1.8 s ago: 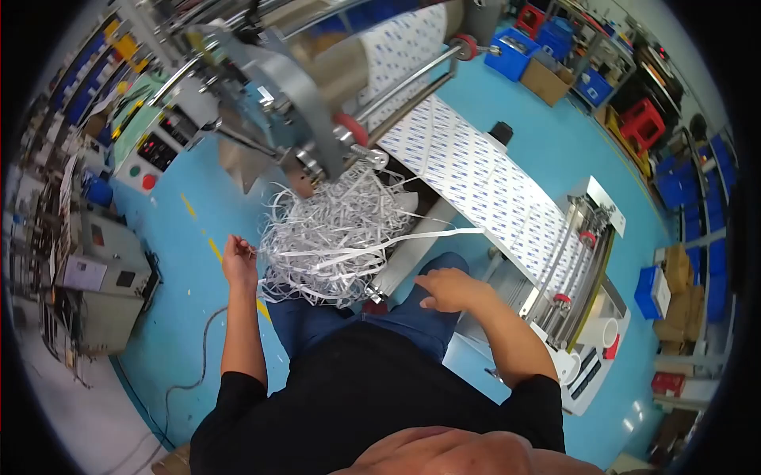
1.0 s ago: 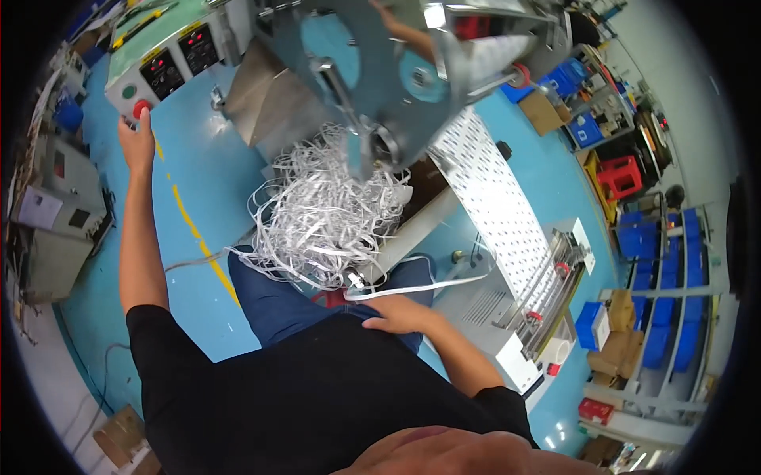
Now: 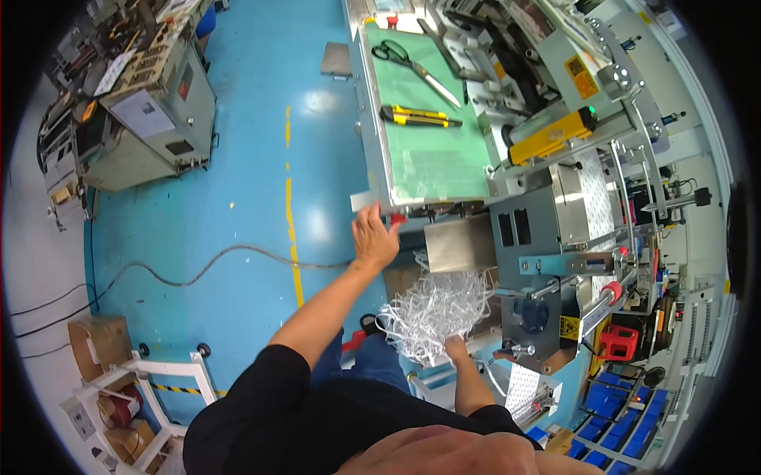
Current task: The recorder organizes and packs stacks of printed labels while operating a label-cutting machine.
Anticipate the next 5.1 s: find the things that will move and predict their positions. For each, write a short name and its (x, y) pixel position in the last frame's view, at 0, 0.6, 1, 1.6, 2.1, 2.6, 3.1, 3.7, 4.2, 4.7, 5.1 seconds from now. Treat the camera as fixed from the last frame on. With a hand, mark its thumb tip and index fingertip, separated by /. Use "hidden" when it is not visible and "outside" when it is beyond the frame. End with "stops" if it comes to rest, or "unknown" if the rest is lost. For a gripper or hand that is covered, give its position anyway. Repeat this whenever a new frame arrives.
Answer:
left hand: (397, 223)/(375, 201) (306, 236)/(300, 226) (236, 183)/(229, 186) (249, 133)/(244, 138) (255, 120)/(250, 125) (276, 116)/(273, 118) (294, 204)/(295, 201) (315, 330)/(312, 322) (452, 441)/(455, 434) (488, 408)/(479, 399) (483, 407)/(468, 397)
right hand: (443, 340)/(447, 338) (435, 363)/(437, 363) (423, 376)/(423, 371) (300, 315)/(299, 324) (271, 276)/(273, 286) (232, 274)/(233, 276) (188, 322)/(190, 322) (304, 461)/(307, 457) outside (464, 454)/(461, 449) (473, 429)/(465, 427)

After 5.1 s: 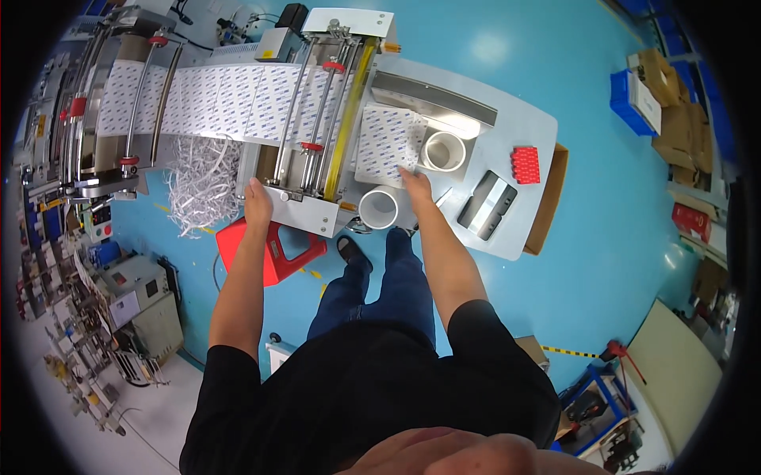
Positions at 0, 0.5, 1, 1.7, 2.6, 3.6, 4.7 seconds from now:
left hand: (254, 178)/(256, 184) (255, 183)/(257, 188) (256, 196)/(249, 188) (256, 178)/(256, 181) (257, 183)/(262, 189) (260, 184)/(265, 189) (265, 182)/(269, 189)
right hand: (401, 168)/(412, 172) (396, 171)/(407, 175) (389, 168)/(396, 174) (390, 165)/(408, 176) (398, 172)/(401, 177) (392, 162)/(394, 164) (389, 154)/(403, 147)

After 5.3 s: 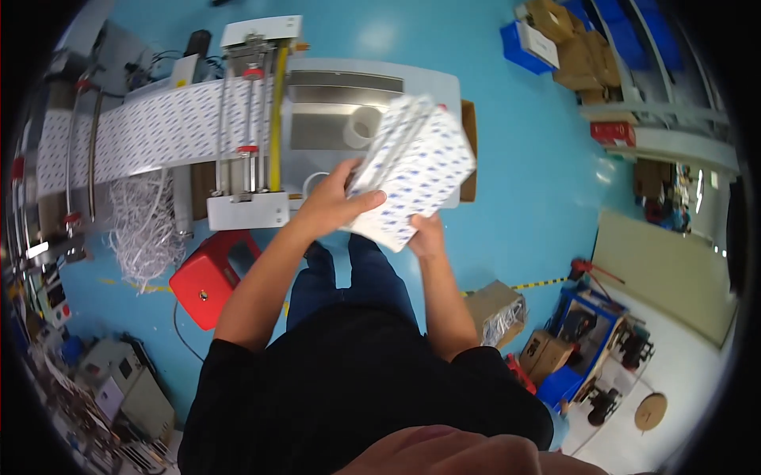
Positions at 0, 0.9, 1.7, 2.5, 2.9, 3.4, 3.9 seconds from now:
stack of white label sheets with blue print: (413, 171) (437, 180) (433, 182) (433, 179) (433, 179) (433, 187) (437, 185)
left hand: (381, 199)/(364, 167) (414, 193)/(418, 181) (421, 196)/(423, 170) (412, 199)/(395, 172) (418, 196)/(401, 178) (412, 194)/(401, 183) (411, 187)/(398, 177)
right hand: (412, 216)/(408, 183) (431, 214)/(430, 203) (438, 202)/(433, 167) (451, 194)/(456, 164) (458, 176)/(457, 164) (460, 178)/(458, 166) (471, 182)/(469, 162)

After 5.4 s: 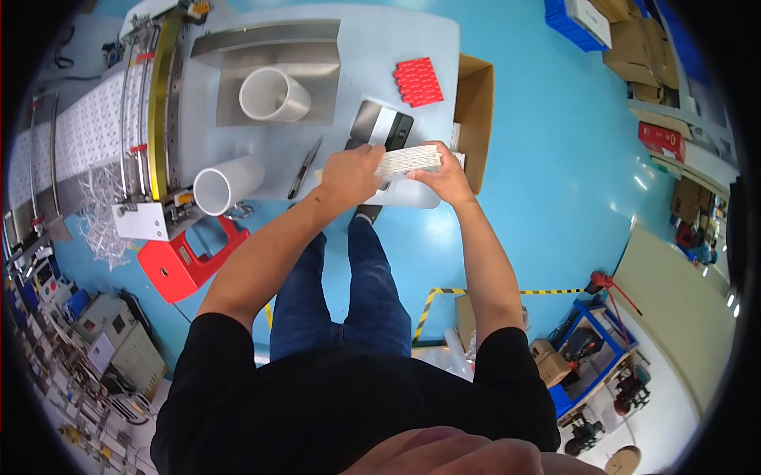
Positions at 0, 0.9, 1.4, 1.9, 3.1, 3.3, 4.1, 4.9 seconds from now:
stack of white label sheets with blue print: (386, 164) (388, 197) (381, 194) (375, 195) (369, 196) (384, 192) (392, 390) outside
left hand: (375, 176)/(372, 158) (374, 204)/(383, 193) (357, 198)/(374, 176) (350, 197)/(357, 165) (352, 198)/(363, 184) (368, 196)/(379, 186) (384, 386)/(402, 362) outside
right hand: (412, 176)/(422, 149) (415, 230)/(439, 221) (433, 215)/(435, 212) (430, 218)/(432, 216) (401, 220)/(414, 179) (397, 207)/(407, 186) (381, 418)/(400, 399) (330, 444)/(335, 443)

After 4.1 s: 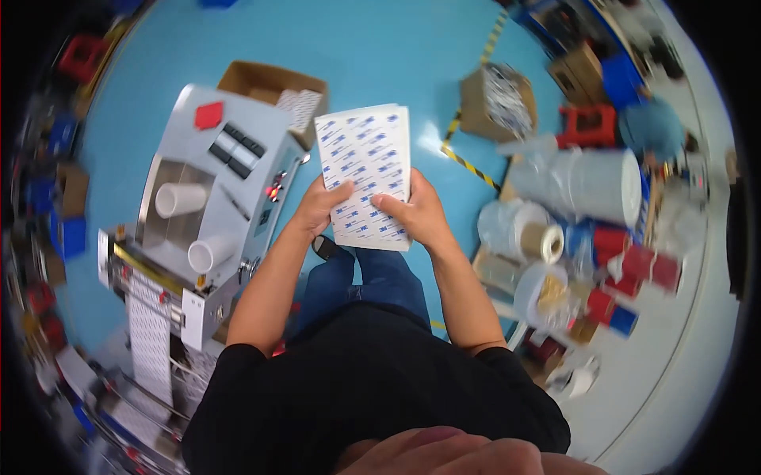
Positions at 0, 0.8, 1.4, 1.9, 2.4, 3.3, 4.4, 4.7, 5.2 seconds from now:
stack of white label sheets with blue print: (365, 177) (594, 279) (557, 271) (562, 287) (562, 292) (568, 303) (566, 296) (531, 265) (369, 199)
left hand: (353, 182)/(357, 163) (601, 262)/(606, 282) (563, 260)/(560, 262) (568, 276)/(566, 277) (569, 281)/(564, 281) (573, 289)/(569, 292) (565, 280)/(573, 274) (515, 259)/(527, 248) (332, 207)/(370, 170)
right hand: (378, 195)/(385, 173) (551, 321)/(555, 316) (547, 329)/(547, 329) (541, 292)/(540, 291) (558, 304)/(555, 304) (551, 300)/(548, 302) (576, 290)/(571, 291) (535, 256)/(532, 250) (396, 103)/(392, 117)

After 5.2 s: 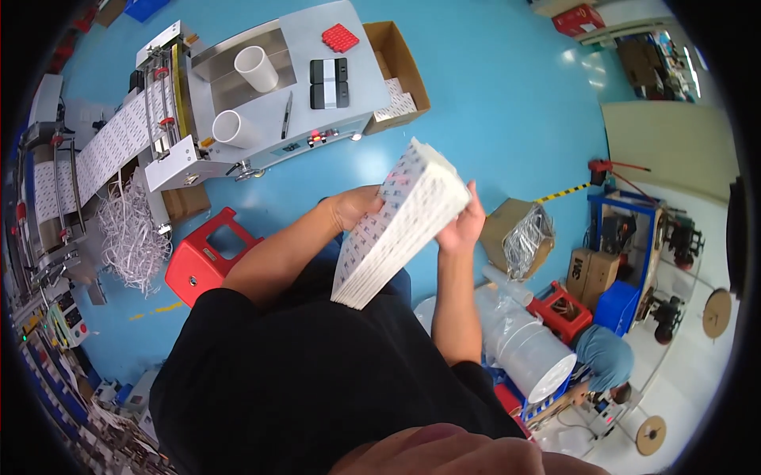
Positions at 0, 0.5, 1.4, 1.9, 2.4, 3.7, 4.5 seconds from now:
stack of white label sheets with blue print: (400, 222) (357, 106) (338, 83) (333, 82) (340, 86) (430, 170) (439, 245)
left hand: (375, 203)/(417, 205) (359, 107)/(350, 89) (325, 87)/(316, 88) (316, 91)/(300, 85) (334, 102)/(322, 84) (407, 147)/(431, 153) (442, 229)/(451, 237)
right hand: (477, 183)/(468, 190) (436, 64)/(418, 67) (364, 66)/(362, 65) (368, 63)/(366, 55) (356, 86)/(362, 67) (455, 153)/(445, 146) (457, 339)/(451, 333)

